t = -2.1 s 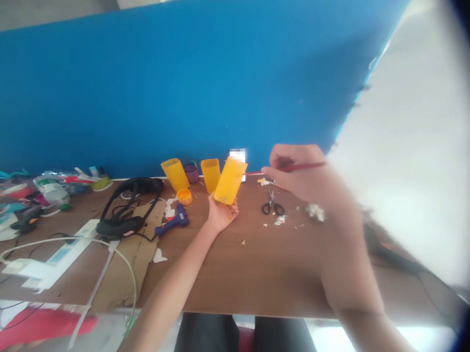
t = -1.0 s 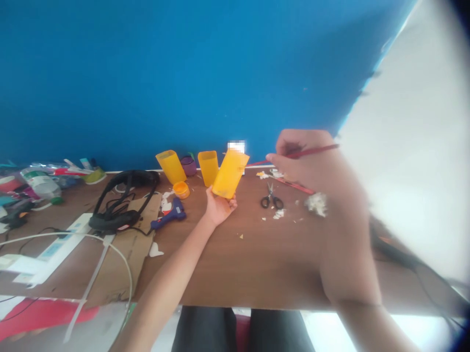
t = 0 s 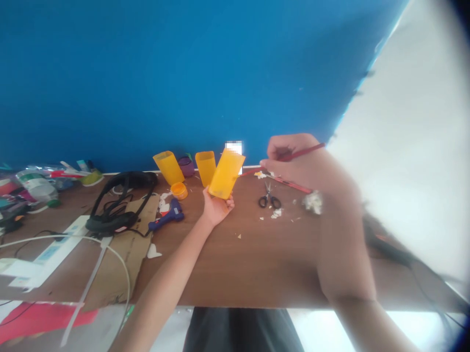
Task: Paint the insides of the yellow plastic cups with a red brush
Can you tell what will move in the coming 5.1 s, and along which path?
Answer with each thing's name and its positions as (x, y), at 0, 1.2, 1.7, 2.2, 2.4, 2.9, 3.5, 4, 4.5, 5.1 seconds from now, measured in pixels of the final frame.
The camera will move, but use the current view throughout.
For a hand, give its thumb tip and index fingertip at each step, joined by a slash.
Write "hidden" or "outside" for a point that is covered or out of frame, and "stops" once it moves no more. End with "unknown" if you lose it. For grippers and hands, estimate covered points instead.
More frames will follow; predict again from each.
red paintbrush: (279, 161) (277, 158) (258, 172) (265, 163) (275, 155) (265, 163) (250, 177) (274, 158) (282, 157) (269, 164)
right hand: (266, 161)/(280, 165) (264, 157)/(276, 162) (249, 175)/(264, 179) (256, 163)/(267, 169) (262, 155)/(270, 162) (253, 164)/(265, 169) (242, 179)/(256, 181) (260, 157)/(270, 163) (269, 157)/(277, 165) (258, 166)/(269, 172)

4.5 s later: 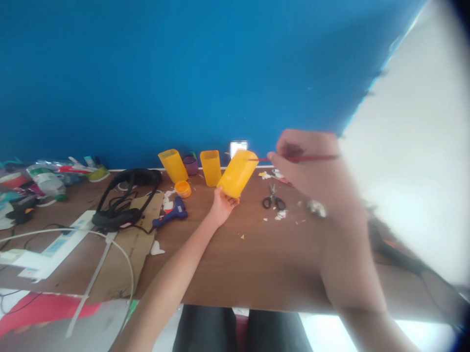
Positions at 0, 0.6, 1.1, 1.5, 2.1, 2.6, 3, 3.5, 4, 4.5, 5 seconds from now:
red paintbrush: (292, 158) (277, 165) (280, 165) (275, 168) (276, 169) (269, 175) (270, 175) (271, 173) (266, 178) (265, 183) (266, 177)
right hand: (278, 157)/(285, 166) (266, 167)/(277, 174) (269, 163)/(279, 172) (265, 167)/(277, 175) (265, 169)/(275, 177) (261, 173)/(272, 180) (260, 176)/(274, 183) (262, 171)/(273, 180) (258, 179)/(269, 186) (258, 184)/(269, 193) (257, 178)/(265, 187)

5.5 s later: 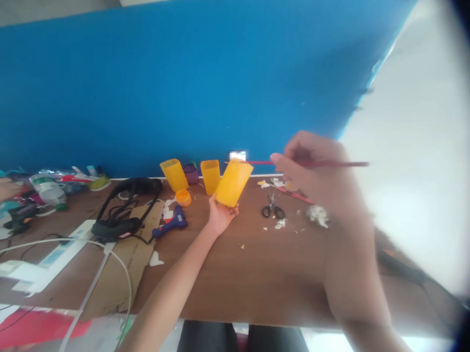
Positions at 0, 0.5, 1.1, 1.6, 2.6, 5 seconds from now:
yellow plastic cup: (234, 183) (236, 185) (240, 184) (236, 185) (238, 191) (241, 193)
red paintbrush: (294, 163) (280, 144) (318, 145) (320, 155) (326, 164) (339, 156)
left hand: (215, 194)/(233, 198) (218, 194)/(241, 200) (223, 195)/(236, 195) (219, 194)/(234, 194) (223, 193)/(238, 196) (227, 194)/(241, 198)
right hand: (275, 159)/(287, 168) (274, 141)/(267, 150) (306, 132)/(299, 148) (313, 144)/(312, 161) (306, 154)/(307, 171) (321, 137)/(321, 169)

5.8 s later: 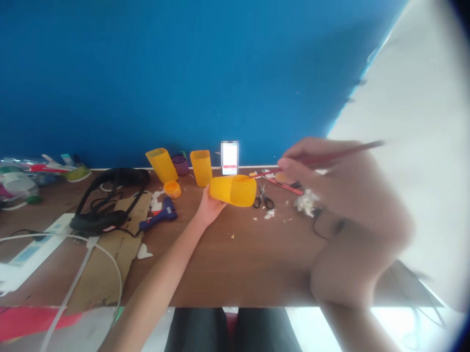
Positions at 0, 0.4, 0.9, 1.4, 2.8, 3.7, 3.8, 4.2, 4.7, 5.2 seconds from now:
yellow plastic cup: (233, 191) (234, 187) (234, 185) (232, 183) (244, 183) stops
red paintbrush: (305, 162) (283, 172) (271, 177) (273, 174) (341, 134) (307, 147) (308, 148) (305, 144) (300, 152) (302, 148)
left hand: (212, 183)/(222, 180) (211, 182)/(223, 179) (211, 183)/(219, 179) (208, 183)/(217, 179) (233, 203)/(228, 184) (238, 204)/(231, 189) stops
right hand: (285, 164)/(285, 172) (268, 174)/(269, 188) (266, 178)/(269, 198) (264, 174)/(263, 187) (335, 124)/(325, 146) (292, 139)/(296, 163) (292, 139)/(296, 162) (294, 134)/(295, 156) (288, 140)/(292, 166) (290, 136)/(292, 159)

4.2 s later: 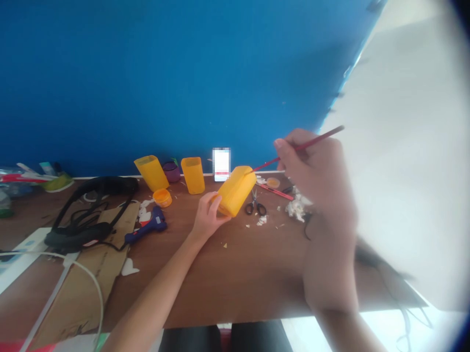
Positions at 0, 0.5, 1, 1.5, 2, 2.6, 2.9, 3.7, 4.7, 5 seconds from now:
red paintbrush: (291, 153) (286, 161) (288, 156) (309, 150) (300, 158) (299, 162) (299, 153) (299, 153) (291, 164) (294, 153)
right hand: (280, 143)/(282, 164) (274, 150)/(279, 174) (277, 146)/(280, 167) (296, 140)/(294, 163) (285, 146)/(287, 169) (285, 149)/(287, 171) (289, 142)/(288, 165) (286, 144)/(285, 166) (278, 150)/(279, 172) (283, 142)/(283, 165)

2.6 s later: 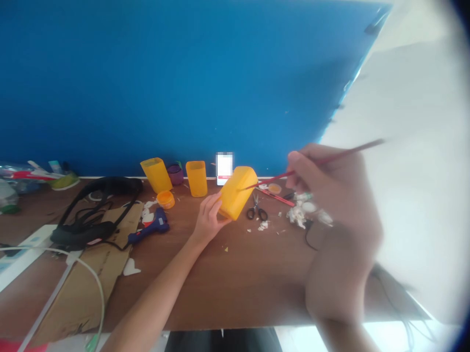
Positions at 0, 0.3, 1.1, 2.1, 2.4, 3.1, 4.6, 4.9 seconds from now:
red paintbrush: (304, 168) (304, 160) (304, 160) (296, 170) (298, 159) (293, 166) (290, 158) (287, 158)
right hand: (291, 156)/(292, 176) (294, 149)/(293, 170) (292, 151)/(290, 172) (284, 156)/(285, 177) (289, 149)/(288, 170) (283, 154)/(283, 176) (281, 151)/(280, 170) (276, 151)/(277, 172)

